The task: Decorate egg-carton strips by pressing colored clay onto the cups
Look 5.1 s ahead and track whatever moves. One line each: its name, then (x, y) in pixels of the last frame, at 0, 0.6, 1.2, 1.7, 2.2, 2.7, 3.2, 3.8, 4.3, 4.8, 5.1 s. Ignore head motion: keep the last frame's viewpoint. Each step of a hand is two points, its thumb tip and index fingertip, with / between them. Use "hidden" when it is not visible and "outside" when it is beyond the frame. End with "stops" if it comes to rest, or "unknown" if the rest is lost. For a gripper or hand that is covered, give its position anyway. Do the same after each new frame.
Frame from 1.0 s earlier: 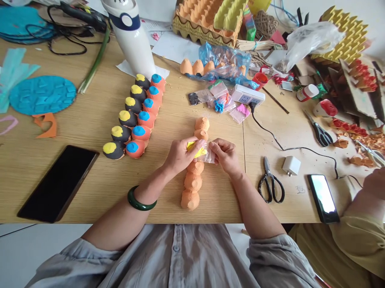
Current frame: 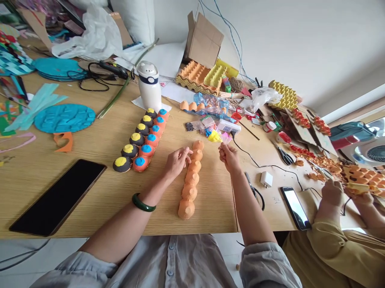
left hand: (190, 146)/(192, 153) (196, 153)/(197, 152) (200, 157)/(201, 158) (200, 156)/(201, 154) (201, 158)/(204, 153) (203, 160)/(203, 151) (201, 158)/(199, 154) (200, 157)/(200, 156) (201, 156)/(198, 156) (199, 155)/(196, 158) (198, 156)/(196, 159)
right hand: (221, 140)/(219, 149) (206, 152)/(206, 157) (204, 155)/(200, 154) (202, 157)/(198, 161) (204, 154)/(200, 163) (205, 154)/(202, 161) (202, 156)/(201, 159) (204, 154)/(201, 157) (203, 155)/(201, 157) (208, 155)/(206, 155) (206, 156)/(205, 155)

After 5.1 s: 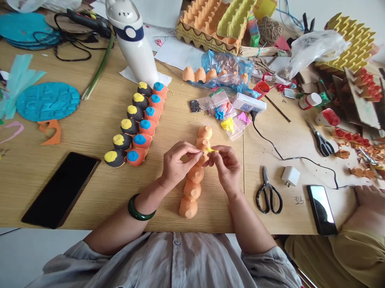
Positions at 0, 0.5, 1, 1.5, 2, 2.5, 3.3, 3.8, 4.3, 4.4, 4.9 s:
small piece of yellow clay: (210, 150) (202, 153) (216, 147) (211, 150) (208, 154) (207, 155) (206, 154) (216, 147) (206, 152) (205, 152) (201, 151)
left hand: (202, 152)/(200, 155) (202, 152)/(199, 157) (204, 153)/(200, 157) (204, 153)/(201, 154) (205, 153)/(202, 154) (203, 153)/(206, 152) (205, 155)/(208, 154) (198, 146)/(202, 154) (208, 156)/(210, 149) (206, 154)/(208, 151) (199, 147)/(200, 146)
right hand: (212, 153)/(211, 151) (207, 157)/(204, 152) (215, 153)/(213, 148) (215, 149)/(211, 153) (212, 151)/(208, 162) (212, 149)/(205, 162) (223, 143)/(211, 144) (212, 151)/(211, 144) (207, 153)/(205, 142) (211, 151)/(205, 142) (220, 154)/(217, 155)

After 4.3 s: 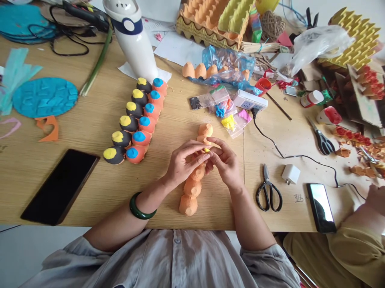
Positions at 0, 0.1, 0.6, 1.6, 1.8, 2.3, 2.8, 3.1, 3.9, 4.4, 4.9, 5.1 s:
left hand: (209, 154)/(210, 147) (207, 152)/(208, 149) (199, 144)/(201, 144) (200, 143)/(203, 142) (200, 144)/(204, 144) (202, 144)/(200, 151) (203, 146)/(201, 150) (203, 146)/(203, 144) (205, 151)/(205, 148) (205, 150)/(204, 144) (205, 151)/(206, 144) (202, 146)/(203, 149)
right hand: (208, 151)/(205, 140) (211, 148)/(206, 139) (221, 152)/(217, 153) (201, 150)/(204, 142) (200, 151)/(203, 147) (200, 154)/(202, 146) (201, 154)/(201, 145) (203, 151)/(204, 150) (205, 147)/(201, 160) (204, 148)/(201, 157) (207, 145)/(203, 159) (205, 147)/(201, 156)

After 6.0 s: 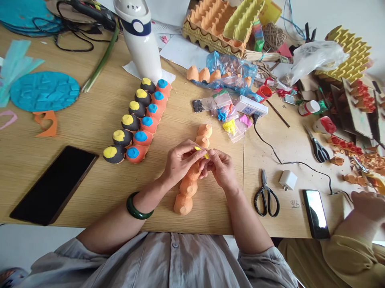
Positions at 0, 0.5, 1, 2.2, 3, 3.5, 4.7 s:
left hand: (207, 150)/(206, 154) (204, 147)/(204, 150) (204, 147)/(205, 151) (201, 145)/(204, 147) (207, 150)/(205, 151) (206, 150)/(205, 145) (207, 152)/(206, 150)

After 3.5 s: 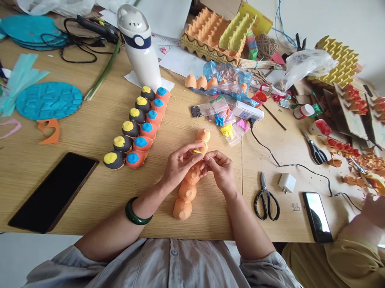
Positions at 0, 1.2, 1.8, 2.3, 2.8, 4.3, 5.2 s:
right hand: (203, 156)/(203, 160) (204, 155)/(204, 157) (206, 154)/(204, 159) (205, 153)/(203, 161) (205, 154)/(203, 160) (213, 149)/(205, 157) (214, 147)/(210, 156)

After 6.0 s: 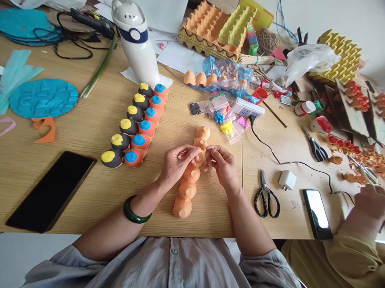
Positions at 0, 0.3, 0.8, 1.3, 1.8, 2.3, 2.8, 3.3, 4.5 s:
small piece of yellow clay: (199, 150) (200, 152) (202, 154) (205, 157) (205, 158) (200, 159) hidden hidden hidden
left hand: (201, 149)/(199, 154) (200, 146)/(197, 159) (205, 151)/(196, 166) (204, 152)/(199, 162) (204, 154)/(199, 162) (200, 150)/(195, 166) (206, 157)/(201, 162) (202, 153)/(197, 162) (204, 152)/(197, 162)
right hand: (211, 148)/(207, 150) (208, 150)/(206, 150) (200, 158)/(200, 158) (207, 150)/(208, 163) (208, 150)/(203, 156) (202, 157)/(201, 159) (206, 151)/(207, 167) (202, 155)/(202, 158) (203, 154)/(202, 160)

